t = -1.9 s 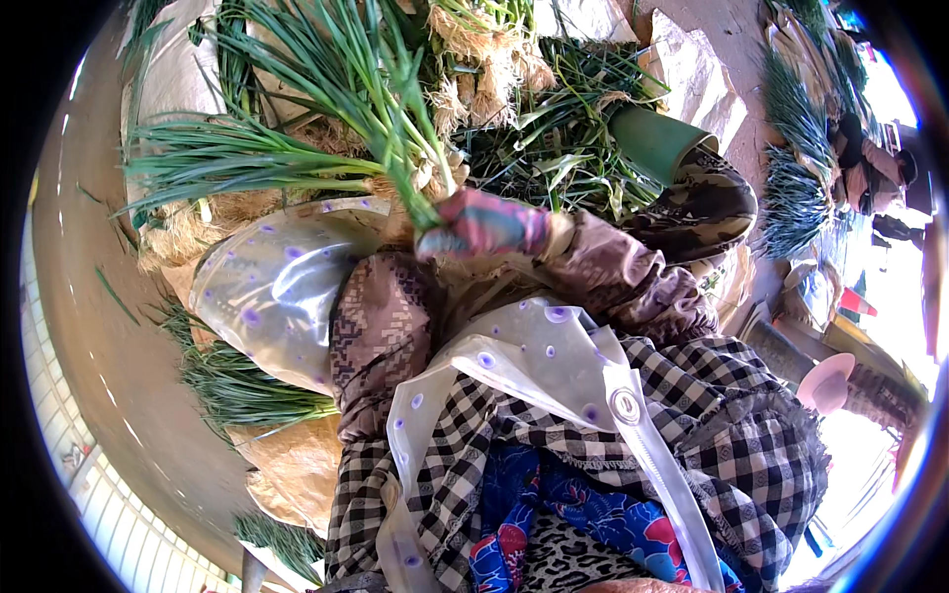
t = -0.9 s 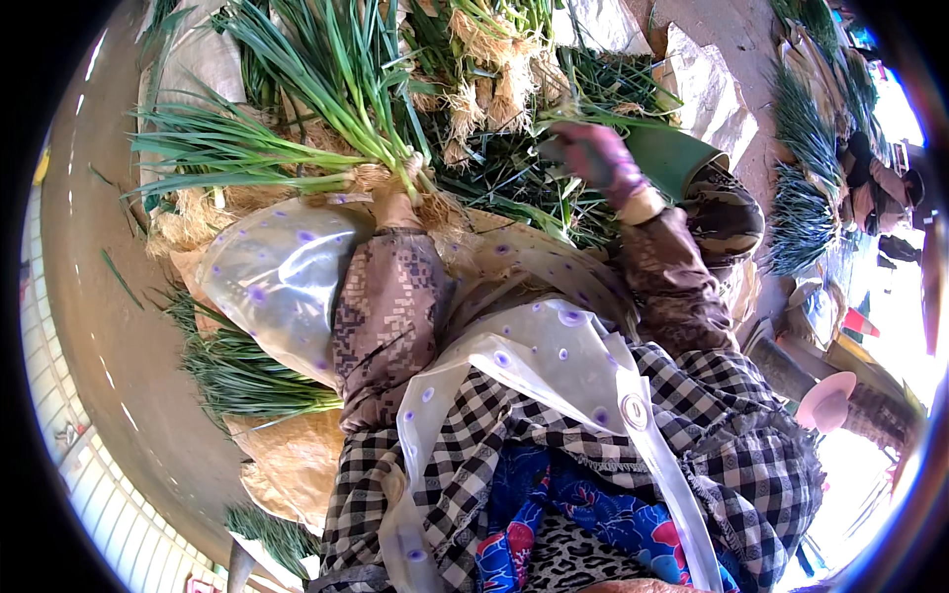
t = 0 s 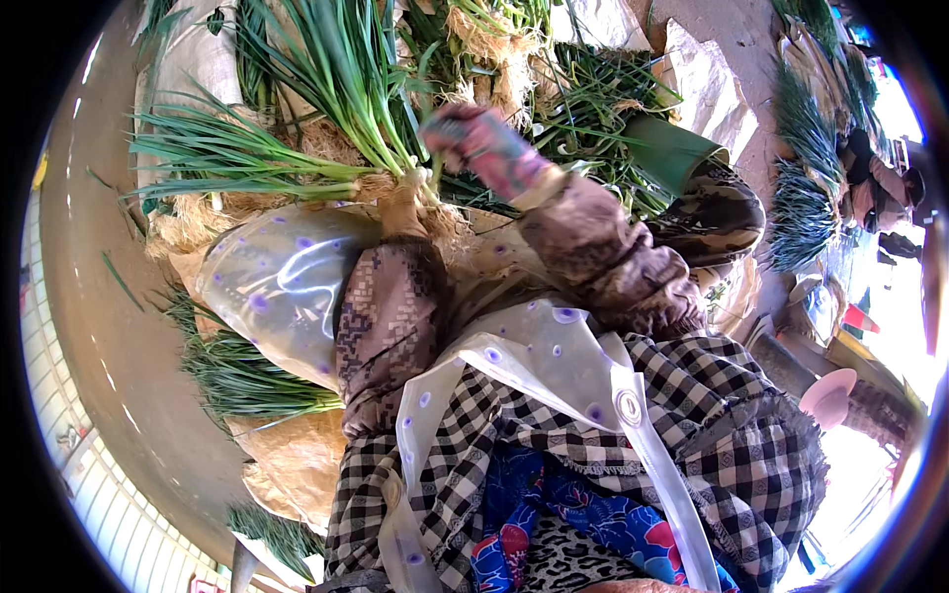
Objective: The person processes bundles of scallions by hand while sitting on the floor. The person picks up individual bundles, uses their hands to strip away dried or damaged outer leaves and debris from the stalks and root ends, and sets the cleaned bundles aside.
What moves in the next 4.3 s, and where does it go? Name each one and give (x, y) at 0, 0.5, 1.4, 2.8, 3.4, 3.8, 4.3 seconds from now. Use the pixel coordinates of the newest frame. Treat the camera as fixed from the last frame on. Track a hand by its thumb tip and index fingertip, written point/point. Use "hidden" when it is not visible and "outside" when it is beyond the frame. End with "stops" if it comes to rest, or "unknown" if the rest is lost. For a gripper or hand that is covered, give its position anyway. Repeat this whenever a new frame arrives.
bunch of green scallions: (348, 122) (336, 124) (345, 123) (354, 142) (459, 51) (389, 105) (390, 67)
left hand: (413, 172)/(410, 167) (373, 161)/(412, 149) (425, 185)/(432, 175) (478, 225)/(473, 218) (405, 152)/(460, 141) (416, 119)/(459, 105) (439, 69)/(442, 60)
right hand: (428, 130)/(425, 123) (677, 99)/(665, 98) (441, 170)/(438, 163) (424, 203)/(414, 148) (503, 106)/(486, 103) (458, 171)/(457, 181) (586, 126)/(533, 113)

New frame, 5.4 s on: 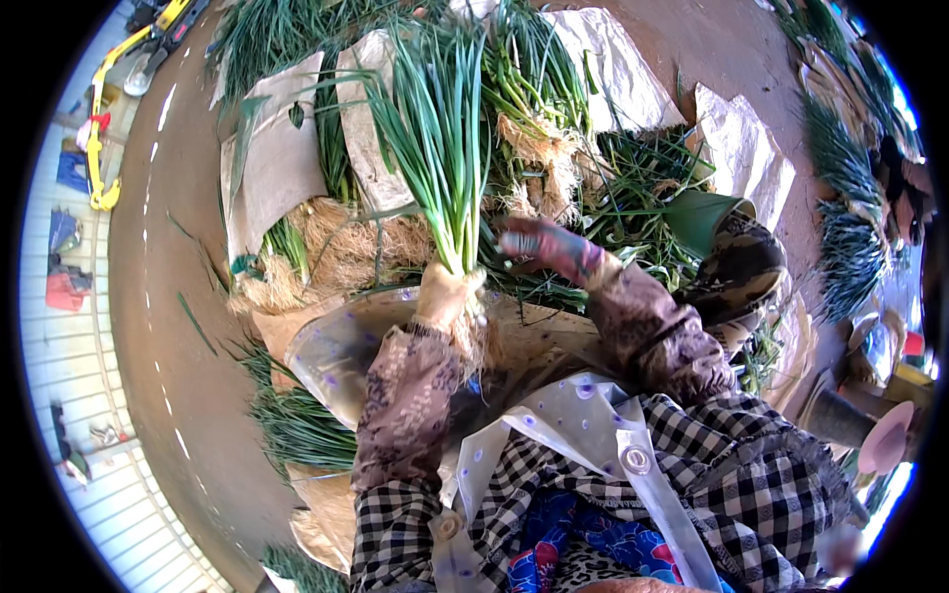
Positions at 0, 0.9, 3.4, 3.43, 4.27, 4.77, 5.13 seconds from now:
bunch of green scallions: (442, 178) (354, 303) (197, 390) (185, 388) (343, 440) (340, 446) (340, 446)
small bunch of green scallions: (526, 92) (526, 92) (526, 92) (526, 92) (531, 91) (444, 128) (461, 209)
left hand: (484, 274)/(475, 264) (294, 458)/(291, 437) (218, 491)/(201, 476) (226, 491)/(211, 479) (350, 448)/(329, 457) (395, 258)/(386, 230) (500, 261)/(493, 250)
right hand: (506, 251)/(496, 235) (645, 133)/(637, 130) (505, 245)/(501, 251) (509, 237)/(506, 242) (543, 149)/(586, 114) (492, 150)/(479, 147) (527, 237)/(516, 236)

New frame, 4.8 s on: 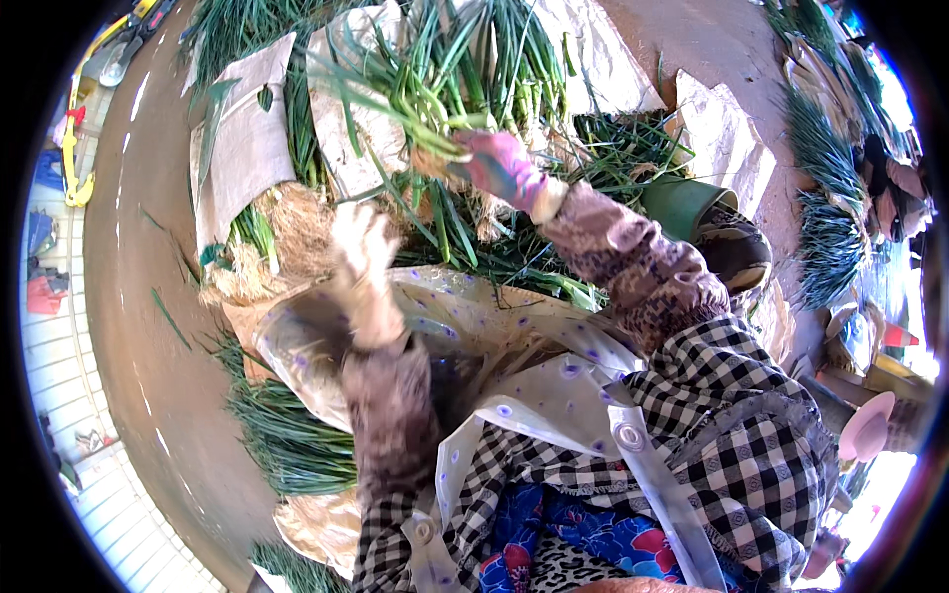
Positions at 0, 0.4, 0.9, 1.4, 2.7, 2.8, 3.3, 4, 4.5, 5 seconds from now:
small bunch of green scallions: (412, 107) (430, 190) (448, 172) (450, 178) (448, 175) (459, 168) (404, 200) (387, 204) (374, 205) (412, 166)
left hand: (356, 239)/(348, 210) (469, 244)/(462, 233) (458, 239)/(453, 220) (443, 232)/(453, 216) (479, 231)/(469, 209) (485, 229)/(483, 213) (419, 195)/(433, 193) (415, 195)/(428, 187) (397, 200)/(413, 194) (449, 206)/(449, 189)
right hand: (460, 129)/(447, 126) (496, 219)/(485, 218) (468, 152)/(464, 130) (469, 170)/(478, 169) (477, 170)/(475, 159) (475, 173)/(472, 160) (517, 190)/(510, 181) (531, 206)/(527, 167) (553, 239)/(548, 237) (484, 212)/(481, 200)

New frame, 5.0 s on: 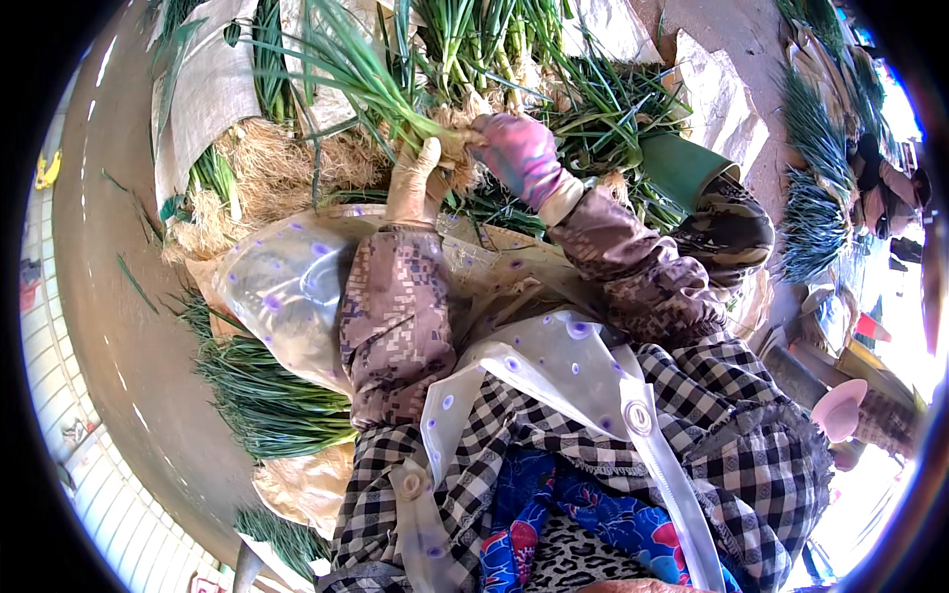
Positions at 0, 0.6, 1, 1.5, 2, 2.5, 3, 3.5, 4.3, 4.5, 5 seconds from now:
small bunch of green scallions: (389, 101) (408, 119) (334, 150) (382, 139) (393, 135) (398, 140) (387, 119) (345, 103) (391, 130) (404, 130) (407, 135)
single scallion with roots: hidden hidden hidden hidden hidden (477, 119) (552, 139) (692, 172) (618, 145) stops
left hand: (434, 145)/(434, 125) (434, 170)/(432, 160) (389, 163)/(395, 151) (419, 176)/(421, 174) (427, 189)/(442, 185) (424, 183)/(445, 180) (403, 129)/(421, 137) (374, 108)/(389, 107) (434, 161)/(443, 143) (445, 164)/(456, 143) (438, 147)/(464, 145)
right hand: (471, 151)/(468, 138) (449, 122)/(435, 121) (469, 108)/(473, 109) (446, 194)/(445, 180) (431, 77)/(420, 87) (453, 127)/(440, 138) (522, 116)/(512, 117) (711, 113)/(681, 110) (485, 188)/(478, 191) (475, 133)/(479, 115) (474, 202)/(471, 194)

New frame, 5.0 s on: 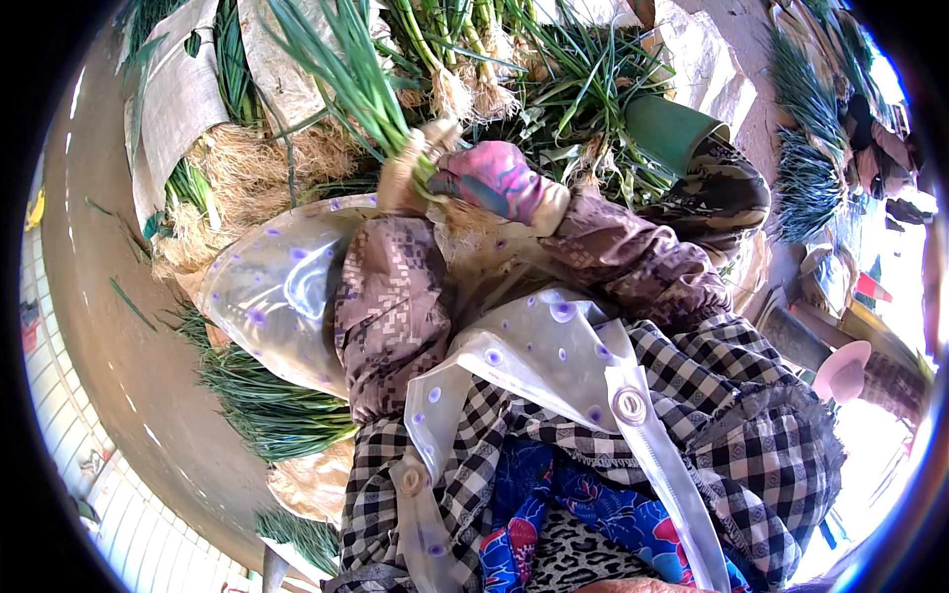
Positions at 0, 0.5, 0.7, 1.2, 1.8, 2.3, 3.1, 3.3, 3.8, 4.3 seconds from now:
small bunch of green scallions: (378, 119) (345, 106) (354, 101) (354, 105) (351, 117) (350, 114) (379, 108) (389, 115) (324, 116) (305, 142)
left hand: (411, 127)/(439, 122) (369, 113)/(397, 95) (375, 110)/(408, 93) (387, 121)/(408, 101) (395, 120)/(416, 108) (411, 130)/(386, 97) (433, 140)/(447, 136) (442, 148)/(456, 149) (384, 134)/(379, 117) (381, 135)/(392, 122)
right hand: (453, 180)/(450, 173) (733, 122)/(713, 137) (793, 110)/(767, 104) (523, 142)/(510, 109) (604, 74)/(584, 71) (553, 128)/(541, 111) (492, 183)/(490, 189) (500, 148)/(500, 153) (469, 100)/(469, 90) (437, 113)/(449, 105)

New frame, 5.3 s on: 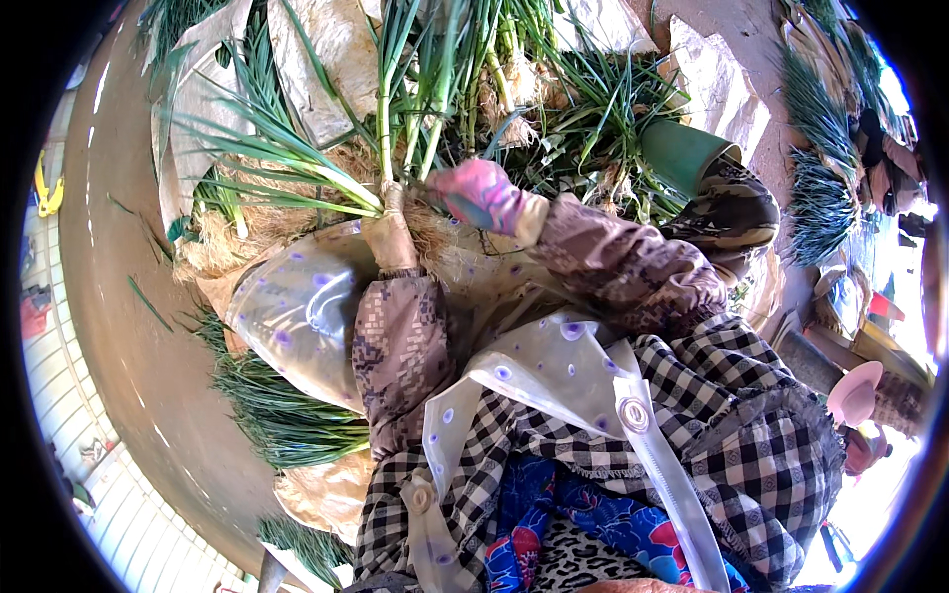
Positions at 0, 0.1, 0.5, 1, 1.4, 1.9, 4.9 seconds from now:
small bunch of green scallions: (353, 170) (357, 170) (371, 168) (402, 151) (404, 157) (382, 163) (394, 149)
left hand: (399, 185)/(396, 183) (393, 186)/(395, 186) (401, 177)/(416, 177) (475, 196)/(467, 187) (454, 187)/(444, 183) (430, 189)/(437, 193) (428, 199)/(447, 186)
right hand: (439, 184)/(435, 184) (452, 212)/(447, 205) (528, 106)/(513, 98) (464, 101)/(472, 92) (450, 126)/(447, 135) (474, 208)/(460, 211) (411, 99)/(419, 96)

